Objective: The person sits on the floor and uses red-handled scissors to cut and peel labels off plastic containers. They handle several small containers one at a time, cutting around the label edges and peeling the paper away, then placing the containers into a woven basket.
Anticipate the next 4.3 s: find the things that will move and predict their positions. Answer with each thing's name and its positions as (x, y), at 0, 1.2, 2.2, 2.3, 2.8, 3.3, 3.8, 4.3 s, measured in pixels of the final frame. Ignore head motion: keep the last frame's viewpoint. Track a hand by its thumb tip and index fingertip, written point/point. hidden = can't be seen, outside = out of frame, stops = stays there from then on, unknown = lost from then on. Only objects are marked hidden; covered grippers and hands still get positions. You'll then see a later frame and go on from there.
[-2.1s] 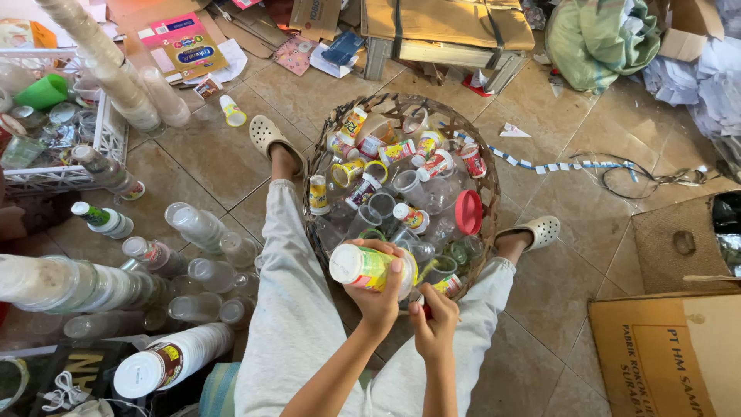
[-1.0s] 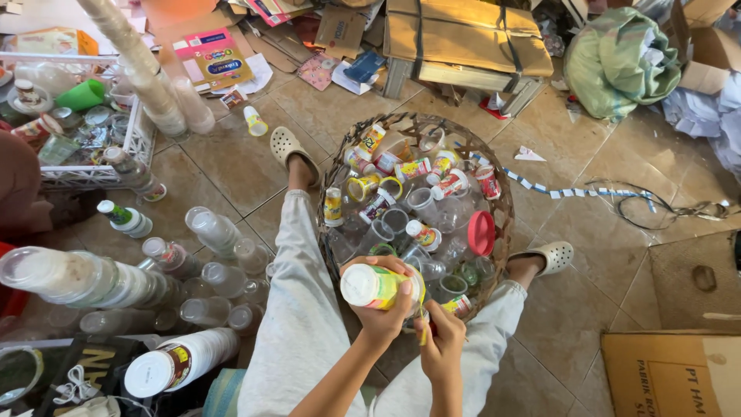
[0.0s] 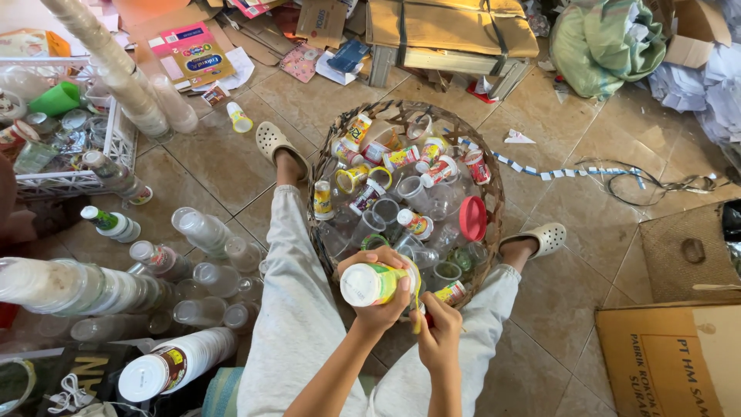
green and yellow plastic cup: (379, 284) (359, 270) (356, 271) (356, 274) (365, 281) (377, 279) (370, 276) (375, 282)
red-handled scissors: (426, 316) (413, 301) (412, 308) (414, 308) (421, 314) (430, 317) stops
left hand: (407, 278)/(373, 260) (386, 267)/(354, 246) (381, 268)/(349, 245) (384, 270)/(350, 250) (393, 276)/(359, 257) (405, 275)/(370, 255) (398, 271)/(367, 248) (404, 277)/(370, 259)
right hand: (410, 309)/(418, 315) (404, 303)/(414, 276) (399, 310)/(405, 279) (401, 308)/(410, 280) (406, 315)/(413, 282) (415, 309)/(417, 289) (415, 316)/(433, 280) (418, 316)/(430, 290)

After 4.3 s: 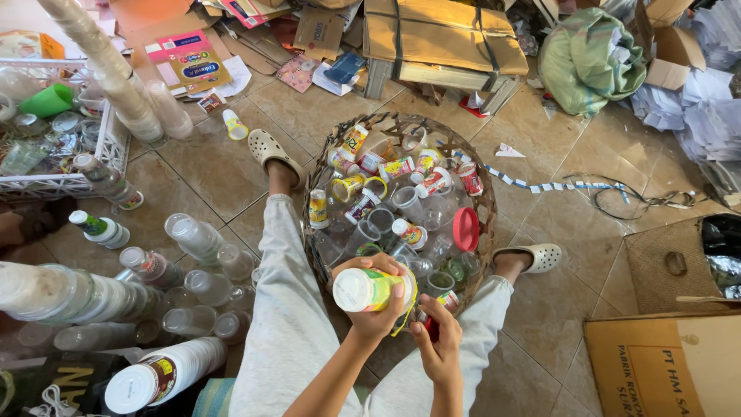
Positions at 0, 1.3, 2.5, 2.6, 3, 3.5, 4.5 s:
green and yellow plastic cup: (373, 290) (386, 286) (390, 274) (391, 278) (384, 279) (386, 284) (391, 276)
left hand: (401, 285)/(368, 267) (409, 287)/(386, 260) (409, 281)/(387, 244) (416, 278)/(390, 247) (407, 278)/(384, 250) (409, 284)/(380, 250) (415, 297)/(395, 254)
right hand: (413, 324)/(424, 299) (418, 320)/(425, 305) (416, 322)/(422, 310) stops

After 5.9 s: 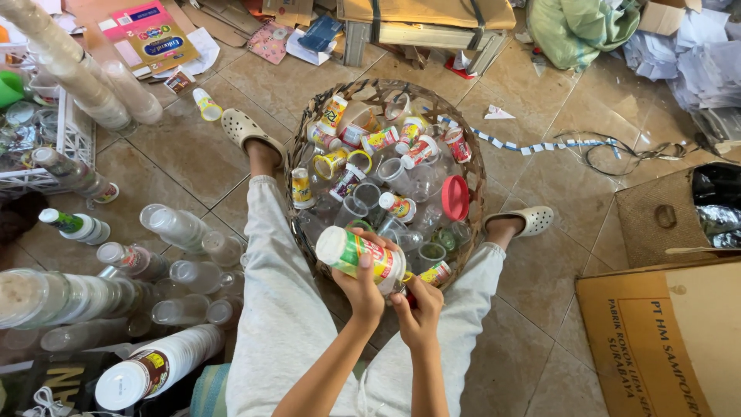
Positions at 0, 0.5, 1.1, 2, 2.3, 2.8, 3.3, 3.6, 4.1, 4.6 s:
left hand: (372, 257)/(363, 230) (384, 262)/(371, 236) (397, 262)/(372, 239) (396, 259)/(381, 237) (399, 260)/(385, 238) (395, 265)/(370, 225) (369, 254)/(353, 217) (380, 257)/(349, 225) (382, 258)/(350, 228) (387, 263)/(356, 229)
right hand: (391, 293)/(396, 286) (402, 291)/(401, 288) (408, 283)/(406, 294) (409, 279)/(405, 292) (410, 281)/(408, 295) (409, 296)/(398, 291) (384, 298)/(390, 291) (386, 300)/(390, 288) (394, 301)/(395, 292) (399, 301)/(400, 297)

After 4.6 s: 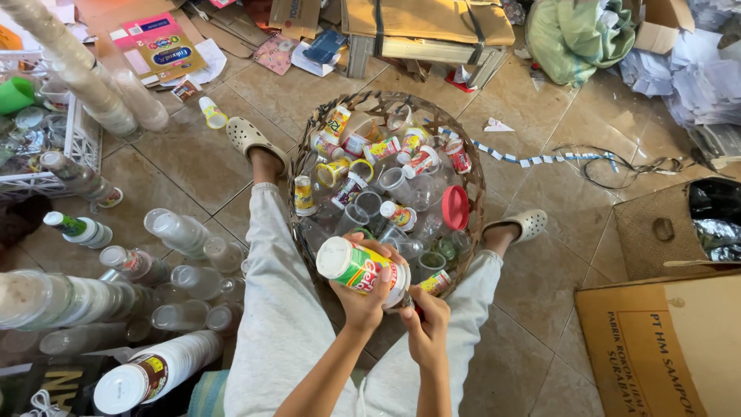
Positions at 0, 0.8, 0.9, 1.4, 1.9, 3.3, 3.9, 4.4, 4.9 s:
green and yellow plastic cup: (361, 271) (373, 269) (374, 264) (380, 254) (379, 237) (385, 252) (380, 251) (394, 252) (391, 255)
red-handled scissors: (415, 307) (417, 297) (416, 293) (410, 293) (422, 286) (408, 300) (408, 303) (420, 299) (423, 300)
left hand: (390, 270)/(360, 236) (399, 273)/(374, 238) (397, 268)/(374, 233) (398, 258)/(382, 226) (371, 234)/(382, 215) (406, 257)/(399, 245) (401, 251)/(391, 244) (418, 260)/(405, 242) (414, 265)/(403, 244)
right hand: (401, 308)/(402, 304) (418, 295)/(410, 307) (416, 290)/(405, 298) (419, 276)/(411, 289) (424, 282)/(411, 292) (390, 297)/(401, 292) (383, 302)/(401, 301) (397, 293)/(414, 299) (400, 292)/(413, 285)

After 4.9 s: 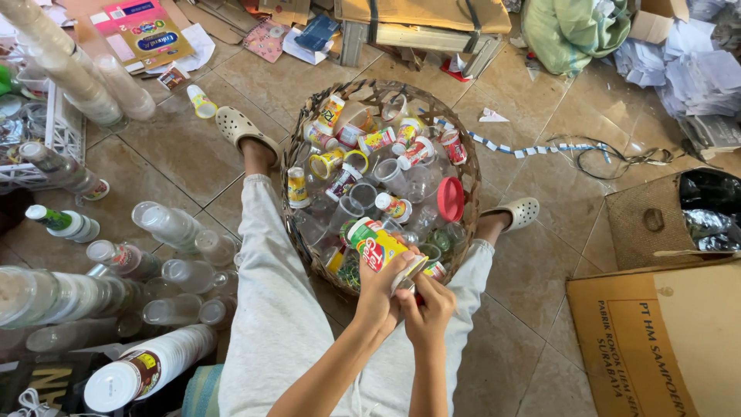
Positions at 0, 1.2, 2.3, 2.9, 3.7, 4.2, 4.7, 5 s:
green and yellow plastic cup: (383, 249) (380, 247) (387, 254) (369, 243) (365, 243) (372, 248) (363, 241) (351, 242)
red-handled scissors: (416, 294) (409, 289) (426, 284) (418, 307) (414, 310) (411, 308) (412, 308) (414, 292)
left hand: (407, 259)/(396, 237) (405, 254)/(391, 236) (422, 262)/(392, 245) (394, 251)/(379, 232) (398, 254)/(356, 210) (405, 259)/(361, 216) (393, 248)/(367, 219) (384, 247)/(342, 213)
right hand: (393, 286)/(406, 279) (390, 282)/(406, 291) (437, 266)/(421, 294) (405, 280)/(405, 266) (420, 271)/(413, 277) (414, 272)/(410, 278) (398, 275)/(398, 267) (390, 275)/(390, 269)

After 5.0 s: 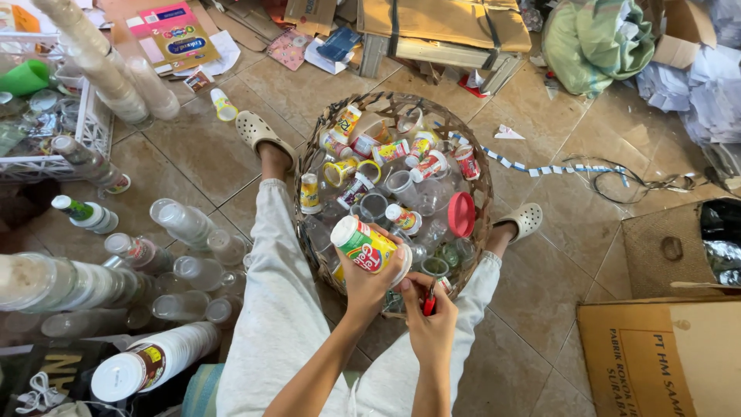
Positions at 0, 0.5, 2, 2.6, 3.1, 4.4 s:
green and yellow plastic cup: (369, 249) (350, 241) (402, 249) (397, 247) (396, 246) (358, 243)
red-handled scissors: (428, 302) (396, 284) (435, 322) (433, 321) (432, 314) (403, 297)
left hand: (401, 256)/(362, 220) (369, 248)/(363, 231) (423, 264)/(419, 243) (421, 260)/(407, 236) (409, 253)/(412, 240) (392, 255)/(347, 209)
right hand: (405, 284)/(405, 278) (377, 274)/(373, 266) (430, 289)/(427, 286) (428, 286)/(424, 280) (424, 282)/(423, 277) (390, 293)/(392, 272)

